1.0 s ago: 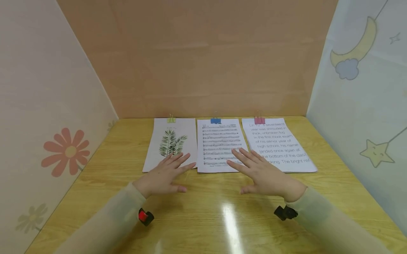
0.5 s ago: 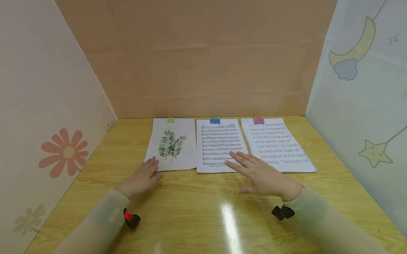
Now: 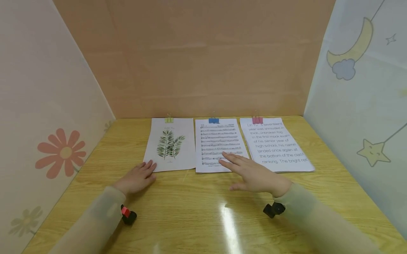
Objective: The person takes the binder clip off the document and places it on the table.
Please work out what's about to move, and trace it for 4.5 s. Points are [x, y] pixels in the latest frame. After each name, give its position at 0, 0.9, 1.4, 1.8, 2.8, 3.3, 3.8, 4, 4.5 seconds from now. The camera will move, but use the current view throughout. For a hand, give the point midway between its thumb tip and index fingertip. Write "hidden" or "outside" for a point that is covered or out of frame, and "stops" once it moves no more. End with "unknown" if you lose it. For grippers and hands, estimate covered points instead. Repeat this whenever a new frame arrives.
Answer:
palm leaf print document: [170, 144] [161, 158] [159, 166] [160, 167] [161, 169] [164, 173] [164, 173] [162, 170] hidden
yellow binder clip: [169, 120] [159, 130] [157, 135] [153, 137] [154, 137] [157, 141] [157, 136] [153, 132] hidden
left hand: [157, 172] [147, 197] [147, 209] [153, 211] unknown
right hand: [228, 177] [218, 183] [211, 179] [201, 167] [194, 206] [200, 212] [200, 212] [200, 208] unknown

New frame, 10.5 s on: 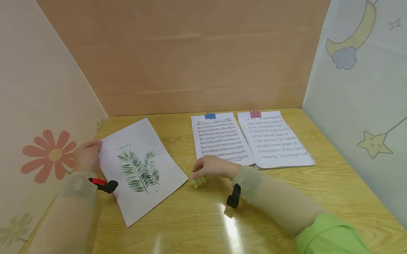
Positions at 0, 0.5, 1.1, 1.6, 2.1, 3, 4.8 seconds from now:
palm leaf print document: [140, 169] [139, 167] [137, 167] [138, 168] [140, 167] [137, 155] [125, 145]
yellow binder clip: [198, 181] [195, 185] [191, 189] hidden hidden hidden [193, 184]
left hand: [100, 142] [97, 141] [99, 143] [102, 142] [118, 144] [150, 185] [160, 153]
right hand: [194, 178] [188, 183] [180, 182] [180, 199] [172, 193] [171, 184] [235, 149]

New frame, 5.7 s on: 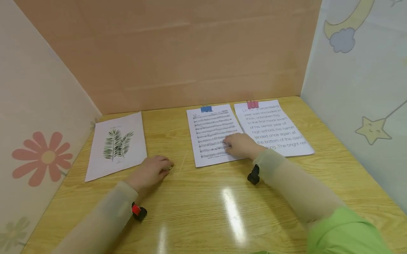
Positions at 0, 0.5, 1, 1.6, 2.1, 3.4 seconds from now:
sheet music document: [216, 134] [213, 143] [210, 154] [211, 159] [210, 159] hidden
yellow binder clip: [170, 168] [159, 162] hidden hidden hidden [150, 159]
blue binder clip: [206, 109] [205, 115] [203, 123] [202, 126] [202, 126] hidden
left hand: [173, 170] [164, 165] [178, 143] [181, 128] [190, 129] unknown
right hand: [228, 147] [221, 165] [219, 180] [218, 186] [218, 188] unknown

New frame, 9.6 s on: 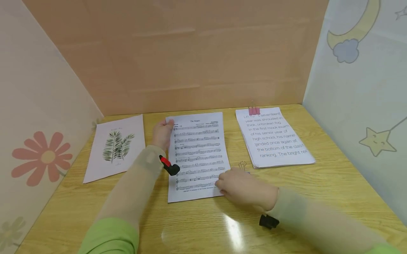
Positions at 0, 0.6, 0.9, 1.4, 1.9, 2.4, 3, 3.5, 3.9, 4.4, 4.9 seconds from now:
sheet music document: [198, 155] [199, 161] [198, 159] [196, 148] [194, 141] [192, 136] stops
text document with pink clip: [272, 135] [272, 135] [272, 135] [272, 135] [272, 135] [272, 135] [266, 136] [267, 145] [265, 148] [259, 157] [259, 164]
blue binder clip: [244, 169] [244, 169] [244, 169] [244, 169] [244, 169] [244, 169] [244, 169] [236, 175] [229, 176] [221, 177] [215, 178]
left hand: [176, 120] [176, 126] [175, 126] [198, 165] [197, 164] [196, 157] [196, 156] unknown
right hand: [225, 189] [220, 197] [221, 196] [215, 185] [210, 175] [207, 165] [279, 134] [280, 156] [273, 162] [267, 173] [273, 167]

